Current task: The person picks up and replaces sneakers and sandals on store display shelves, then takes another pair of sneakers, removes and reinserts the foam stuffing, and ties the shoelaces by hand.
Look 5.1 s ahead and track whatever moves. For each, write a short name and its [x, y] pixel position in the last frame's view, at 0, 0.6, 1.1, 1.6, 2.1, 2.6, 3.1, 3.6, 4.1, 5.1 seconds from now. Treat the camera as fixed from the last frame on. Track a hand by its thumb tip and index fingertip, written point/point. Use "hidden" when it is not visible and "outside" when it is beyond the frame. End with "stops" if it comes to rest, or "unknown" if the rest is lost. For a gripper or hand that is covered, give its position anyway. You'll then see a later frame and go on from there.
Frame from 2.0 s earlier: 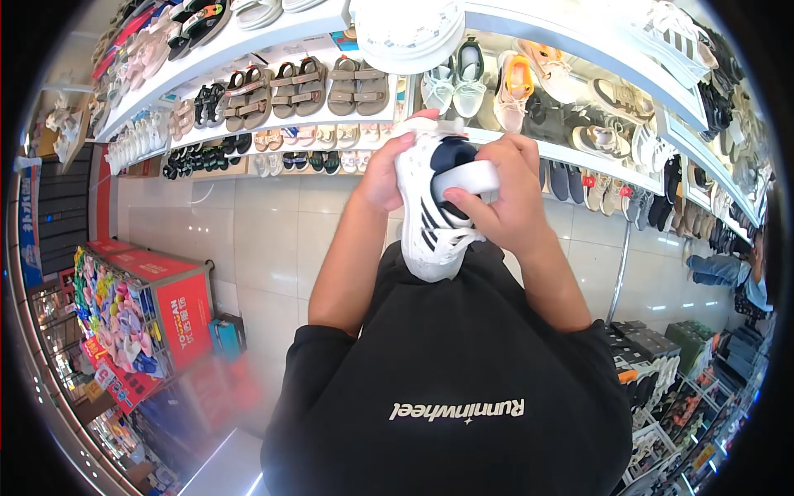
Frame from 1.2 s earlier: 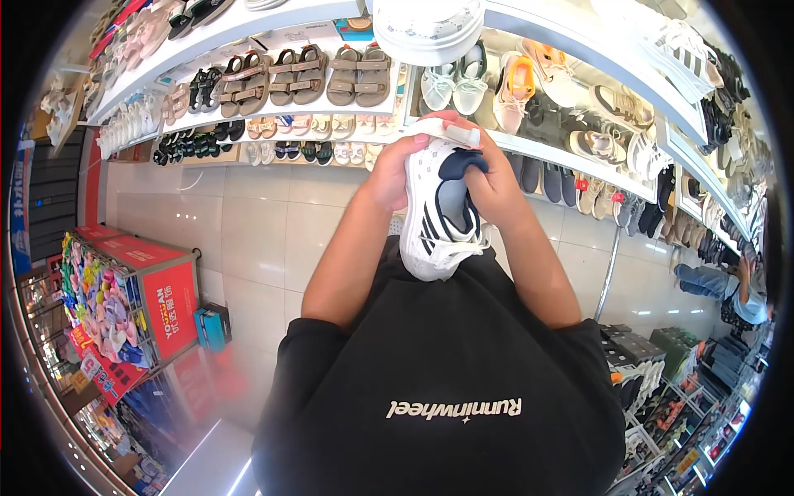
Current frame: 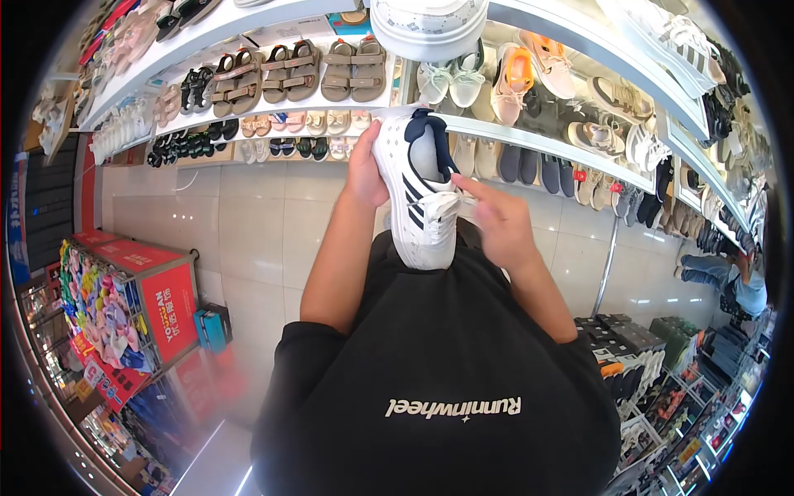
white sneaker with navy stripes and paper tag: [418, 192] [418, 195] [407, 194] [423, 192] [429, 193] [422, 190] [444, 186] [611, 99] outside outside
white sneaker with navy stripes: [428, 25] [428, 25] [428, 25] [428, 25] [428, 25] [428, 25] [428, 25] [428, 25] outside [329, 162]
white foam shoe stuffing: [426, 155] [425, 155] [394, 147] [423, 148] [439, 155] [410, 141] [452, 153] hidden hidden hidden
white foam shoe stuffing: hidden hidden hidden hidden hidden hidden hidden hidden outside [305, 122]
left hand: [374, 121]/[414, 114] [374, 124]/[412, 117] [360, 140]/[395, 125] [386, 140]/[432, 128] [398, 138]/[436, 131] [387, 146]/[425, 143] [409, 123]/[454, 111] [368, 42]/[435, 38] [410, 69]/[431, 44] [343, 209]/[352, 180]
right hand: [456, 211]/[458, 180] [456, 205]/[459, 193] [501, 318]/[501, 296] [447, 206]/[439, 180] [453, 240]/[461, 224] [561, 353]/[573, 327] [460, 254]/[447, 209] [610, 212]/[579, 133] [589, 100]/[584, 55] [353, 337]/[374, 314]

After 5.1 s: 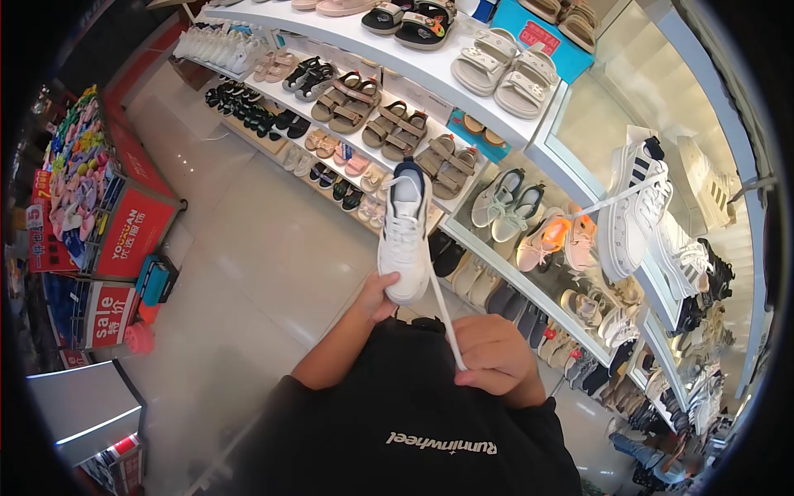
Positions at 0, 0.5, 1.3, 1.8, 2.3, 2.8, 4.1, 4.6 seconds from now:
white sneaker with navy stripes: [404, 232] [436, 229] [436, 231] [451, 234] [451, 236] [460, 243] [465, 239] [457, 265]
white foam shoe stuffing: [407, 188] [466, 208] [461, 199] [477, 202] [480, 213] [470, 251] hidden hidden
left hand: [398, 276]/[409, 256] [426, 295]/[417, 255] [425, 292]/[413, 255] [440, 292]/[430, 257] [437, 292]/[426, 259] [449, 304]/[441, 264] [446, 297]/[426, 266] [436, 320]/[423, 285]
right hand: [445, 379]/[463, 369] [450, 283]/[481, 238] [499, 242]/[511, 223] [497, 284]/[501, 266] [472, 287]/[483, 285] [450, 318]/[459, 299] [490, 252]/[501, 240] [478, 264]/[480, 257]

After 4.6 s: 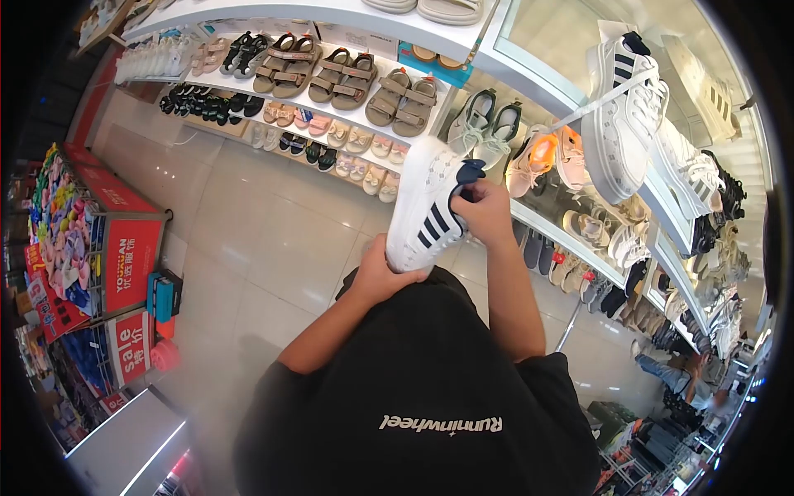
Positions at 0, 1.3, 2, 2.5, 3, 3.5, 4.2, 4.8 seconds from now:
white sneaker with navy stripes: [431, 206] [405, 227] [367, 224] [353, 222] [360, 228] [398, 235] [442, 241] [439, 241]
white foam shoe stuffing: hidden [458, 243] [384, 227] [371, 229] [380, 236] [427, 249] [472, 249] [518, 231]
left hand: [418, 272]/[398, 235] [410, 144]/[422, 159] [394, 149]/[403, 164] [378, 148]/[382, 164] [381, 154]/[387, 167] [425, 164]/[428, 179] [473, 171]/[475, 183] [462, 165]/[469, 175]
right hand: [451, 202]/[454, 193] [468, 260]/[447, 201] [399, 244]/[379, 192] [369, 251]/[365, 195] [376, 254]/[373, 204] [421, 268]/[420, 216] [488, 265]/[469, 209] [509, 250]/[534, 211]

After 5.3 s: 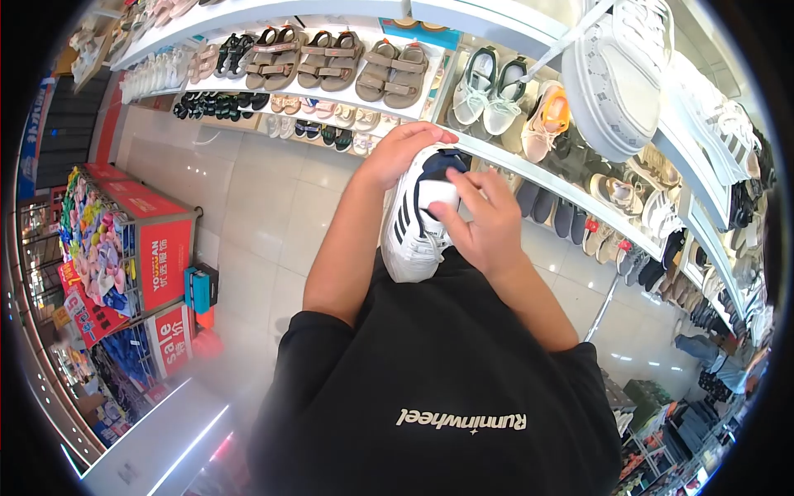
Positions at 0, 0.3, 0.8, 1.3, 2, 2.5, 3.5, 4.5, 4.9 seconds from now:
white sneaker with navy stripes: [419, 217] [417, 221] [405, 208] [394, 206] [418, 201] [422, 202] [399, 193] [411, 188] [398, 191]
white foam shoe stuffing: [438, 196] [430, 202] [416, 177] [395, 163] [432, 164] [444, 161] [406, 151] [421, 149] [398, 149]
left hand: [437, 132]/[450, 140] [435, 139]/[447, 145] [406, 127]/[420, 130] [374, 135]/[384, 133] [425, 206]/[416, 218] [399, 173]/[409, 200] [411, 227]/[402, 224] [404, 214]/[401, 211] [389, 207]/[393, 202]
right hand: [432, 214]/[452, 185] [431, 185]/[458, 138] [436, 203]/[453, 172] [416, 229]/[429, 241] [398, 247]/[422, 250] [417, 244]/[432, 249] [434, 195]/[426, 181] [445, 209]/[440, 199] [459, 216]/[456, 238]

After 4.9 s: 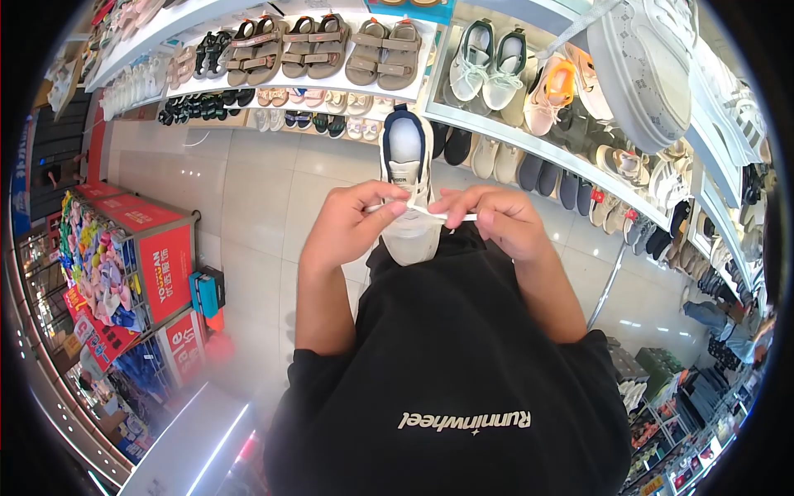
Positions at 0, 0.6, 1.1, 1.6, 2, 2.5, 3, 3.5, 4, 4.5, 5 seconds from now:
white sneaker with navy stripes: [408, 186] [423, 189] [428, 196] [453, 194] [488, 200] [495, 211] [473, 212] [473, 203] [456, 192] [444, 180] [448, 175]
white foam shoe stuffing: [404, 139] [423, 142] [430, 145] [456, 145] [497, 157] [498, 167] [475, 169] [478, 153] [469, 141] [464, 130] [472, 129]
left hand: [399, 203]/[403, 196] [408, 227]/[418, 197] [425, 215]/[427, 208] [460, 206]/[456, 201] [439, 196]/[424, 182] [431, 193]/[422, 179] [456, 187]/[445, 202] [459, 186]/[457, 182] [456, 178]/[455, 174] [436, 172]/[430, 169] [443, 174]/[443, 167]
right hand: [481, 212]/[477, 234] [442, 242]/[449, 253] [492, 176]/[470, 144] [453, 208]/[451, 196] [505, 201]/[497, 207] [504, 206]/[495, 213] [480, 209]/[476, 217] [480, 183]/[466, 181] [460, 180]/[453, 176] [446, 173]/[436, 160] [452, 168]/[444, 157]

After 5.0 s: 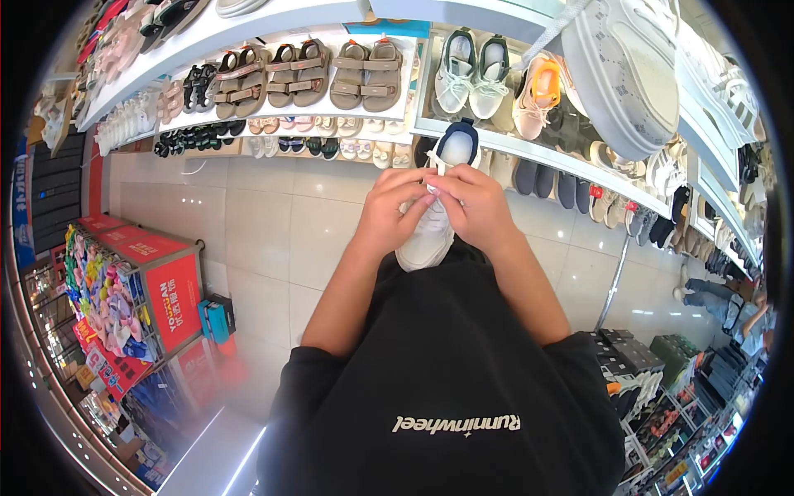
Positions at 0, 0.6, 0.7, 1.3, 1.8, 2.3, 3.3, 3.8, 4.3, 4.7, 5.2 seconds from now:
white sneaker with navy stripes: [437, 198] [431, 200] [429, 200] [416, 208] [415, 216] [408, 221] [400, 221] [396, 221] [417, 213] [405, 221] [417, 15]
white foam shoe stuffing: [457, 149] [450, 148] [449, 148] [431, 158] [428, 168] [424, 172] [404, 171] [405, 172] [423, 171] [414, 175] outside
left hand: [431, 197]/[431, 190] [429, 189]/[432, 173] [426, 190]/[430, 175] [415, 217]/[410, 210] [421, 227]/[407, 218] [395, 232]/[381, 227] [390, 243]/[385, 247] [371, 228]/[359, 224] [393, 238]/[392, 241] [409, 278]/[399, 238] [422, 235]/[321, 49]
right hand: [440, 191]/[430, 181] [445, 189]/[438, 177] [445, 187]/[437, 178] [425, 227]/[418, 197] [441, 217]/[438, 211] [471, 213]/[487, 201] [422, 238]/[436, 245] [433, 238]/[449, 240] [405, 250]/[423, 255] [413, 256]/[430, 266] [432, 279]/[469, 207]

